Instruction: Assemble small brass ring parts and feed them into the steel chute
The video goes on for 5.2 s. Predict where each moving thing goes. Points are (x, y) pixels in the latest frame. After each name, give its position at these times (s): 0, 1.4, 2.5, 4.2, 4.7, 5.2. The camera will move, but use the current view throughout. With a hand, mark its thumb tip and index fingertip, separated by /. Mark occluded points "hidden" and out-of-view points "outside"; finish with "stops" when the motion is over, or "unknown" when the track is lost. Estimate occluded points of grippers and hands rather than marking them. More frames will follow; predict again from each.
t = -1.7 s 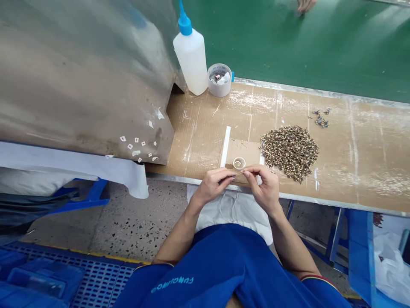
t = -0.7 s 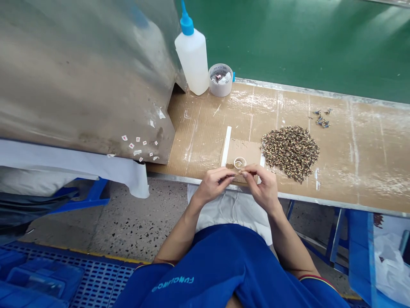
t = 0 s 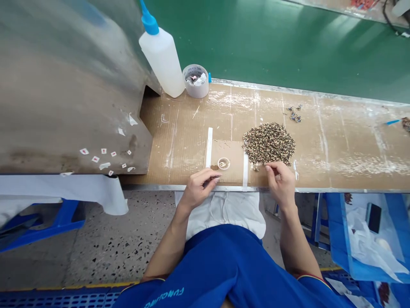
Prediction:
left hand: (217, 178)/(221, 177) (222, 181)/(223, 183) (222, 182)/(221, 187) unknown
right hand: (266, 166)/(261, 168) (225, 180)/(225, 178) (224, 183)/(224, 184) (310, 143)/(304, 143) stops

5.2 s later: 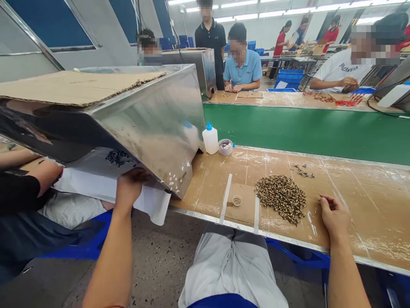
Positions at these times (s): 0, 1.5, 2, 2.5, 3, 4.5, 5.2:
right hand: (320, 196)/(318, 198) (243, 200)/(242, 200) (239, 195)/(237, 200) (241, 197)/(239, 201) (246, 200)/(244, 204) (246, 198)/(244, 201) (270, 205)/(268, 204)

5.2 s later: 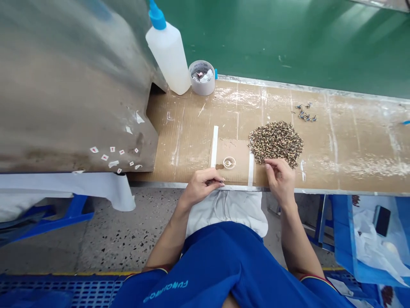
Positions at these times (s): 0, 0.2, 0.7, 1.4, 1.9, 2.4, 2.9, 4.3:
small dark blue part: (223, 181) (223, 182) (224, 183) (233, 187) (233, 185) (231, 185) (229, 185) (228, 181)
small brass ring: hidden (258, 162) (257, 166) (240, 184) (235, 184) (234, 184) (231, 184) (230, 180)
left hand: (224, 183)/(222, 184) (225, 184)/(222, 185) (227, 185)/(223, 186) (232, 187)/(226, 191) (233, 186)/(227, 191) (234, 185)/(228, 189) (230, 185)/(225, 190) (228, 178)/(225, 187)
right hand: (267, 164)/(263, 162) (260, 166)/(256, 163) (259, 169)/(255, 170) (240, 185)/(238, 184) (234, 186)/(234, 186) (233, 185)/(234, 187) (231, 185)/(232, 190) (230, 180)/(231, 185)

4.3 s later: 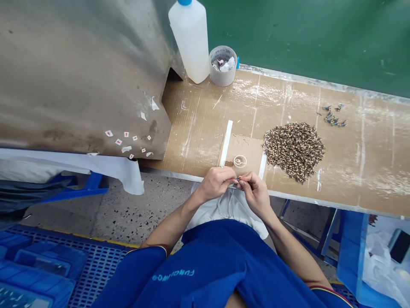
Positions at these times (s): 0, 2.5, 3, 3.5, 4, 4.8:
small dark blue part: hidden hidden hidden hidden (117, 205) (230, 173)
right hand: (239, 179)/(239, 184) (347, 136)/(335, 142) (345, 136)/(335, 142) (344, 132)/(338, 143) (344, 138)/(340, 145) (246, 166)/(241, 166)

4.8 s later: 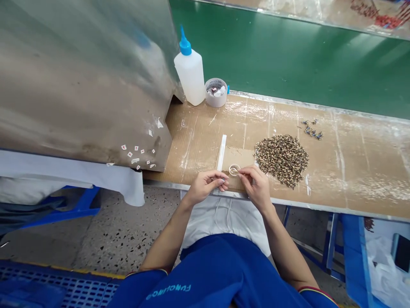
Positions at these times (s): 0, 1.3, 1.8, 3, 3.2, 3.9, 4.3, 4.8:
thin wooden glue pick: (236, 171) (235, 170) (240, 179) (239, 173) (236, 170) stops
right hand: (240, 173)/(236, 173) (239, 169)/(233, 173) (252, 175)/(248, 177) (248, 174)/(244, 175) (242, 168)/(236, 171) (245, 169)/(240, 172) (246, 170)/(241, 174) (239, 167)/(234, 171)

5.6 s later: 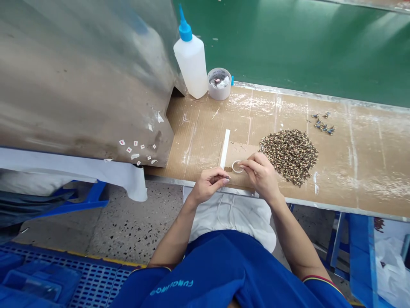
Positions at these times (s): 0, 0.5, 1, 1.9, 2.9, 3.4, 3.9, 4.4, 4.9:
thin wooden glue pick: (239, 166) (239, 167) (236, 167) (238, 176) (236, 179) (245, 167) (238, 167) stops
right hand: (241, 164)/(236, 168) (241, 165)/(236, 169) (239, 165)/(233, 170) (244, 175)/(239, 178) (240, 176)/(235, 180) (251, 168)/(245, 169) (241, 169)/(236, 166) (278, 169)/(275, 173) (265, 168)/(264, 168)

